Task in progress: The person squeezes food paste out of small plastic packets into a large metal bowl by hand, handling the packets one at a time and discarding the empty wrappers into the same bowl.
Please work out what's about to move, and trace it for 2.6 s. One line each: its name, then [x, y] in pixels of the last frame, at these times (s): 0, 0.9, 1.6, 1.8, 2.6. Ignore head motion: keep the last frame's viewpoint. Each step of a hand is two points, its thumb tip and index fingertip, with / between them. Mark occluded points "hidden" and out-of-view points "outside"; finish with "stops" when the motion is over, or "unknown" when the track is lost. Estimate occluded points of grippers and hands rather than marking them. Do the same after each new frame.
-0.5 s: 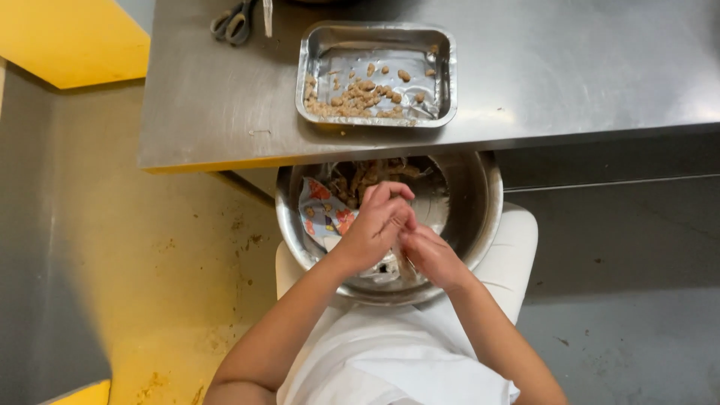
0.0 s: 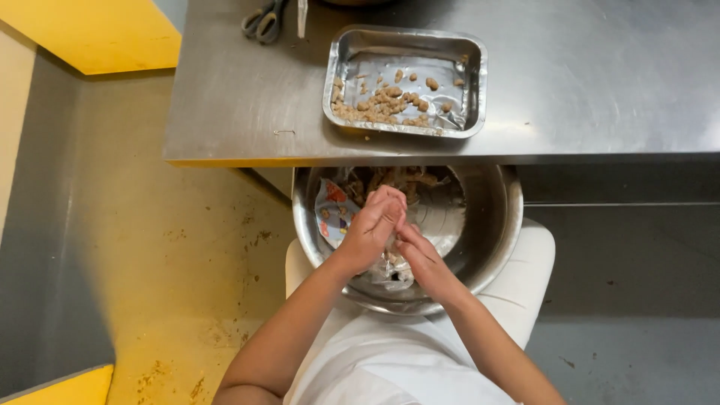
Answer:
clear plastic packet: [394, 259] [388, 246] [426, 235] [427, 232] hidden
thin twist tie: [285, 133] hidden [430, 233] [400, 202] [315, 115]
left hand: [397, 202]/[397, 230] [307, 145]/[293, 130] [425, 235]/[423, 231] [419, 223]/[419, 219] [435, 247]/[440, 255]
right hand: [399, 244]/[382, 232] [404, 258]/[402, 267] [423, 221]/[420, 219] [427, 222]/[424, 221] [412, 232]/[412, 230]

